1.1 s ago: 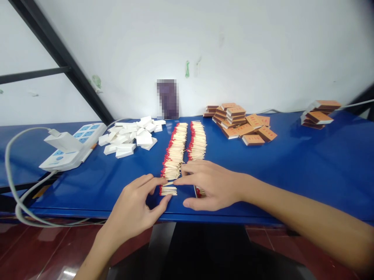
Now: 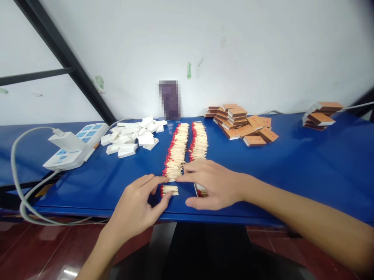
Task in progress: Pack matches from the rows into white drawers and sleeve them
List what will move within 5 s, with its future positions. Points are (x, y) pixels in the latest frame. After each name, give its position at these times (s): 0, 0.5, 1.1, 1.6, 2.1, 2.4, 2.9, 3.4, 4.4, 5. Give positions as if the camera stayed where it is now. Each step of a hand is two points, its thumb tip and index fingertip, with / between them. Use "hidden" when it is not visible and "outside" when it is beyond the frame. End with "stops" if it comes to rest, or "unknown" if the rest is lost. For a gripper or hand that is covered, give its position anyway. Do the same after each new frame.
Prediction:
white matchbox drawer: (202, 191) (202, 191) (206, 193) (207, 192) (197, 187) stops
left hand: (168, 191)/(169, 184) (169, 192)/(171, 184) (169, 193)/(168, 184) (168, 194)/(167, 186) (169, 193)/(167, 188) (169, 194)/(168, 191) (170, 195)/(168, 198) (170, 195)/(167, 198) stops
right hand: (186, 204)/(179, 187) (187, 207)/(177, 188) (195, 202)/(181, 186) (198, 198)/(182, 186) (196, 190)/(179, 184) (185, 194)/(181, 185) (173, 199)/(180, 191) (178, 197)/(182, 192) stops

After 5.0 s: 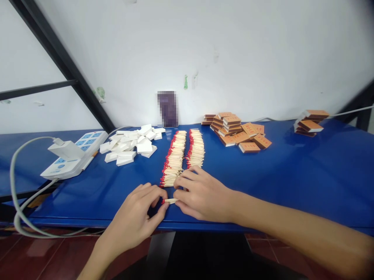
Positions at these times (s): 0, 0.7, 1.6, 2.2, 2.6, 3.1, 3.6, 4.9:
small bunch of red-tipped matches: (169, 201) (169, 200) (170, 200) (169, 198) (171, 197) (192, 179) (194, 186) hidden
left hand: (166, 201)/(164, 208) (166, 200)/(164, 207) (166, 201)/(164, 207) (166, 199)/(163, 206) (166, 201)/(166, 205) (187, 184)/(184, 189) (187, 192)/(196, 186) (161, 195)/(170, 191)
right hand: (177, 203)/(182, 199) (176, 201)/(180, 197) (176, 201)/(180, 196) (176, 199)/(180, 195) (175, 197)/(179, 193) (198, 179)/(205, 182) (202, 189)/(207, 192) (189, 199)/(189, 195)

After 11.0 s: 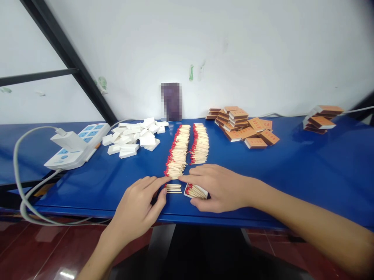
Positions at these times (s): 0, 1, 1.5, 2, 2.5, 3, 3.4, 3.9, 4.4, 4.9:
right hand: (192, 201)/(179, 183) (194, 199)/(181, 186) (194, 200)/(185, 190) (193, 199)/(177, 182) (193, 199)/(181, 185) (194, 198)/(183, 187) (194, 200)/(181, 186) stops

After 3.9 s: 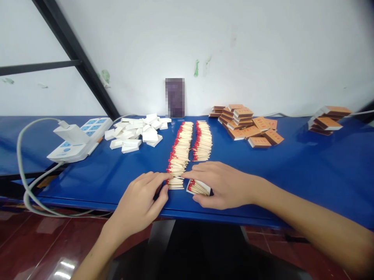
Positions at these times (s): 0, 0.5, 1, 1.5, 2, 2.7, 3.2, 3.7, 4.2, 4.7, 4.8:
left hand: (167, 186)/(175, 178) (166, 185)/(175, 180) (167, 185)/(176, 178) (168, 184)/(176, 176) (167, 185)/(174, 179) (165, 183)/(169, 181) (167, 184)/(171, 183) (167, 189)/(177, 187) (163, 190)/(177, 188) stops

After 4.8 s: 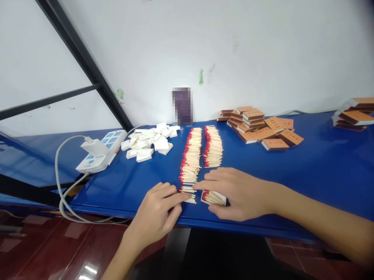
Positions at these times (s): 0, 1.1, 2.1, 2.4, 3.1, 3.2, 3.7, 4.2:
left hand: (178, 199)/(192, 198) (184, 201)/(188, 187) (185, 199)/(188, 194) (184, 197)/(188, 196) (184, 196)/(187, 201) (183, 196)/(186, 201) (180, 195)/(185, 200) (180, 194)/(183, 200)
right hand: (212, 206)/(198, 193) (211, 207)/(196, 193) (209, 209)/(194, 192) (198, 199)/(192, 196) (191, 197)/(194, 200) (191, 196)/(193, 200) (192, 194)/(190, 199) (191, 193)/(189, 197)

